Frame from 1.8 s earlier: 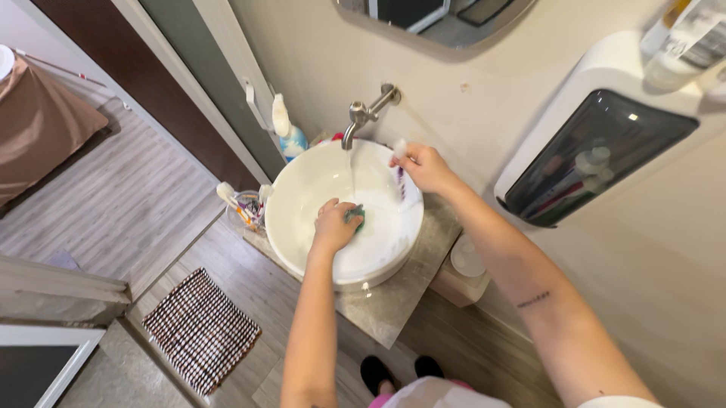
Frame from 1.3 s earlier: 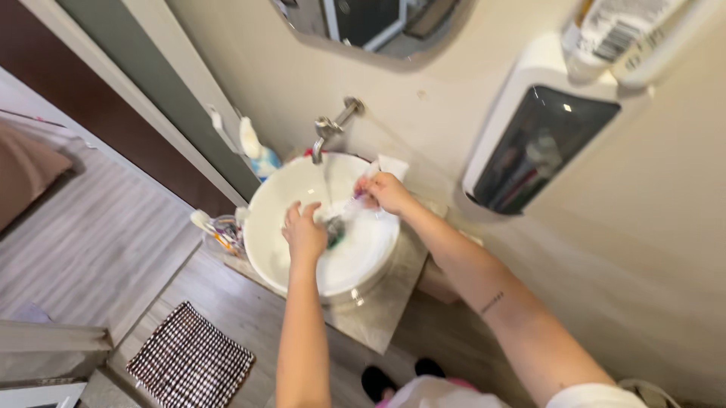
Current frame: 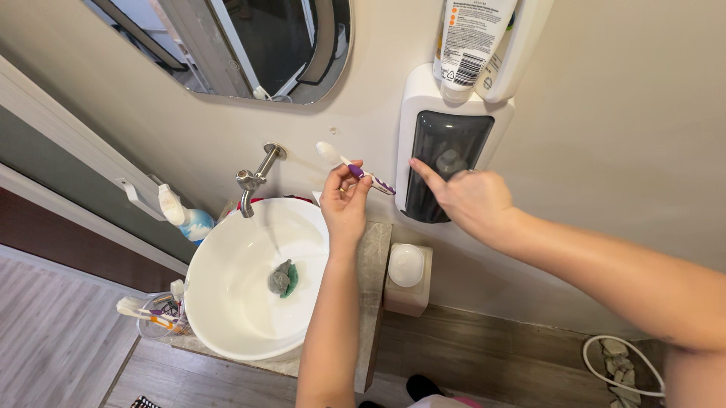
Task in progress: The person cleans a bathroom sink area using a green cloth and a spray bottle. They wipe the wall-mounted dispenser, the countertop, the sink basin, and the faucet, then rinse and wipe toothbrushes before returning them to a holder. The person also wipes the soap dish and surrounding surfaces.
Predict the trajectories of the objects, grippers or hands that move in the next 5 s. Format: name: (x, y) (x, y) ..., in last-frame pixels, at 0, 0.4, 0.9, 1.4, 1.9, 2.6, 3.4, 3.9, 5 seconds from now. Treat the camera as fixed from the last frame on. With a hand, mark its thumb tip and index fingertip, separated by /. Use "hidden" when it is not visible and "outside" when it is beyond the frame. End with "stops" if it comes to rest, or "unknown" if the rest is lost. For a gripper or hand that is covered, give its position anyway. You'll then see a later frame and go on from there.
purple and white toothbrush: (356, 171) (348, 164) (410, 146) (424, 141) hidden hidden hidden hidden hidden
green cleaning cloth: (282, 279) (282, 279) (282, 279) (282, 279) (282, 279) (282, 279) (276, 259) (246, 257) (303, 307)
left hand: (366, 178)/(356, 164) (361, 170)/(348, 157) (413, 162)/(404, 141) (418, 129)/(418, 96) (412, 174)/(421, 145) (360, 198)/(361, 183) (236, 289)/(236, 282) (219, 288)/(218, 276) (226, 283)/(227, 274)
right hand: (454, 188)/(415, 157) (473, 205)/(429, 172) (466, 216)/(435, 182) (471, 201)/(452, 161) (468, 210)/(451, 176) (405, 227)/(378, 197) (285, 248)/(278, 248) (256, 258)/(252, 258) (318, 298)/(316, 300)

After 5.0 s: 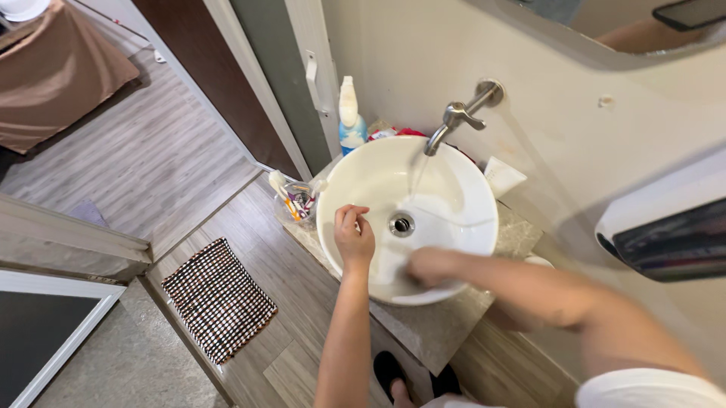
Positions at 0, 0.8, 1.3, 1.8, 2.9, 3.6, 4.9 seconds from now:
green cleaning cloth: (408, 275) (372, 254) (349, 240) (399, 175) (420, 189) (433, 185) (409, 192)
left hand: (360, 219)/(366, 211) (342, 225)/(347, 216) (308, 234)/(298, 214) (305, 244)/(300, 228) (397, 187)/(404, 187) (422, 171)/(425, 160) (390, 182)/(404, 173)
right hand: (424, 274)/(420, 274) (436, 185)/(437, 185) (360, 246)/(352, 240) (400, 180)/(402, 180) (411, 171)/(424, 171) (417, 162)/(420, 164) (419, 169)/(414, 161)

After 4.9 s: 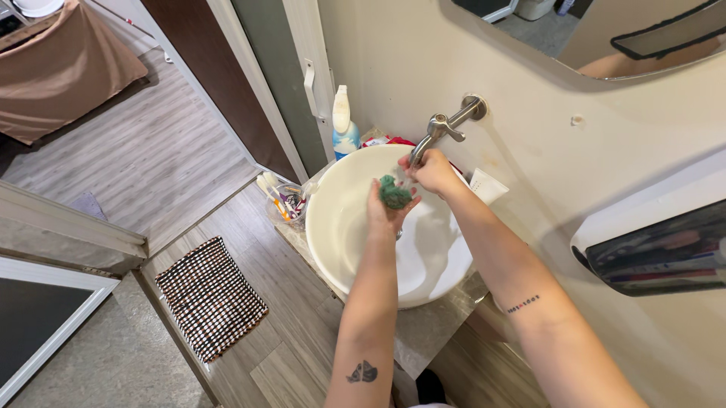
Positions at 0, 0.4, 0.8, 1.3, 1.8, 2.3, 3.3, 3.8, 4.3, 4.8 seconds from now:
green cleaning cloth: (394, 194) (415, 191) (410, 197) (412, 197) (405, 195) (406, 196) (409, 184) (396, 215) (400, 235) (424, 265)
left hand: (379, 183)/(393, 176) (406, 173)/(406, 161) (400, 167)/(406, 167) (404, 179)/(408, 173) (409, 190)/(398, 181) (407, 179)/(397, 161) (418, 173)/(418, 157) (376, 160)/(384, 184) (378, 205)/(387, 225) (413, 214)/(420, 233)
right hand: (405, 172)/(401, 165) (405, 140)/(404, 160) (409, 146)/(401, 164) (409, 145)/(401, 164) (410, 144)/(405, 165) (411, 193)/(409, 169) (403, 208)/(403, 193) (390, 210)/(397, 216) (407, 248)/(409, 250) (427, 272)/(436, 260)

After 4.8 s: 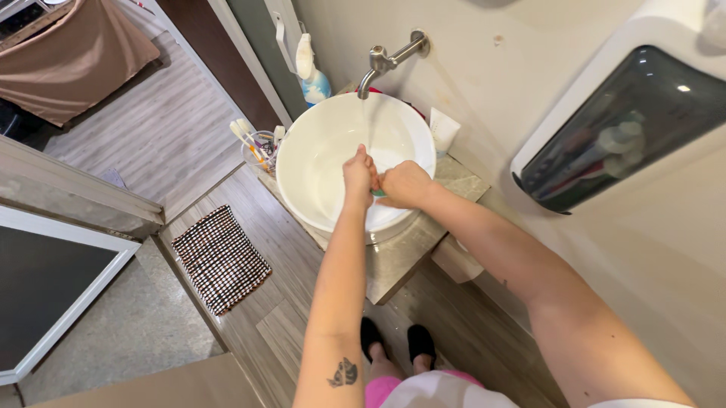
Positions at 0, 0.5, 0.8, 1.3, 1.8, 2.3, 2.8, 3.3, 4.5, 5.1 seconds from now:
green cleaning cloth: (379, 190) (379, 171) (384, 183) (523, 280) (529, 282) (486, 241) (500, 232) (493, 230) (463, 248) (491, 223)
white oval soap dish: (489, 223) (489, 223) (489, 223) (489, 223) (483, 227) (433, 195) (404, 204) (395, 263) stops
left hand: (363, 143)/(370, 160) (366, 155)/(364, 152) (382, 162)/(394, 159) (461, 248)/(458, 241) (465, 240)/(468, 234) (405, 207)/(407, 192) (376, 218)/(376, 204) (373, 270)/(376, 258) (464, 262)/(461, 255) (470, 256)/(471, 248)
right hand: (384, 198)/(392, 187) (393, 174)/(394, 166) (405, 171)/(386, 170) (531, 275)/(528, 267) (535, 267)/(531, 266) (488, 222)/(484, 217) (503, 226)/(501, 215) (487, 254)/(490, 233) (465, 246)/(456, 231) (487, 232)/(505, 210)

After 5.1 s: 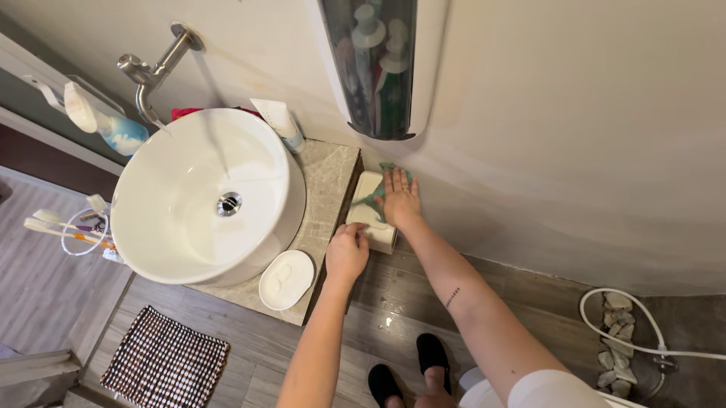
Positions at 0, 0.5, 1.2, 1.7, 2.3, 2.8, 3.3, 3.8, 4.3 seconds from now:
green cleaning cloth: (381, 193) (395, 177) (386, 195) (380, 208) (383, 200) (370, 150) (372, 166) (319, 129) (383, 167)
left hand: (363, 234)/(363, 226) (362, 230)/(365, 211) (365, 221)/(371, 208) (357, 228)/(361, 210) (363, 235)/(362, 216) (361, 237)/(365, 219) (361, 242)/(364, 228) (367, 236)/(372, 221) (375, 244)/(377, 230)
right hand: (382, 202)/(388, 174) (365, 205)/(386, 178) (384, 268)/(378, 259) (382, 248)/(372, 223) (399, 194)/(396, 176) (395, 179)/(379, 161) (393, 185)/(383, 170) (343, 158)/(329, 138) (406, 190)/(398, 172)

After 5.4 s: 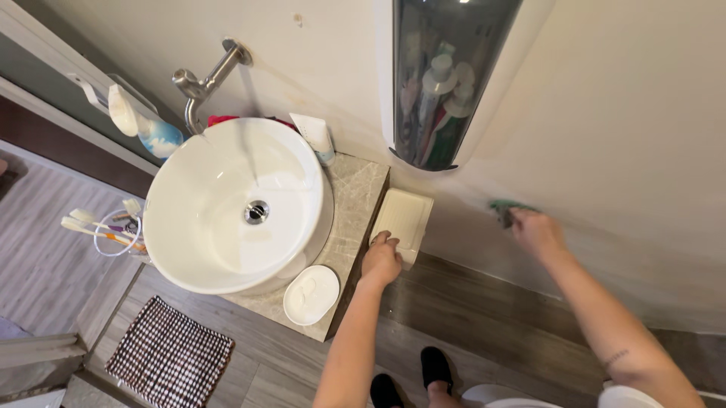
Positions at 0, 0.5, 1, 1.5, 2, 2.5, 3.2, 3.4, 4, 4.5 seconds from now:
green cleaning cloth: (507, 211) (489, 207) (370, 162) (345, 209) (334, 232) (328, 247) (326, 179) (328, 171) (324, 207) hidden
white oval soap dish: (311, 295) (311, 295) (311, 295) (311, 295) (311, 295) (311, 295) (307, 324) (310, 316) (237, 356) (351, 200)
left hand: (396, 257)/(397, 244) (398, 261)/(397, 244) (386, 258)/(388, 239) (305, 273)/(307, 262) (263, 261)/(244, 245) (267, 262)/(248, 245) (288, 307)/(286, 299) (286, 300)/(293, 295) (207, 347)/(216, 339) (319, 213)/(326, 198)
right hand: (509, 220)/(505, 209) (490, 206)/(491, 199) (380, 169)/(375, 162) (348, 224)/(343, 223) (313, 251)/(328, 223) (319, 237)/(325, 217) (320, 189)/(324, 179) (325, 171)/(321, 167) (292, 219)/(322, 197) (326, 273)/(320, 269)

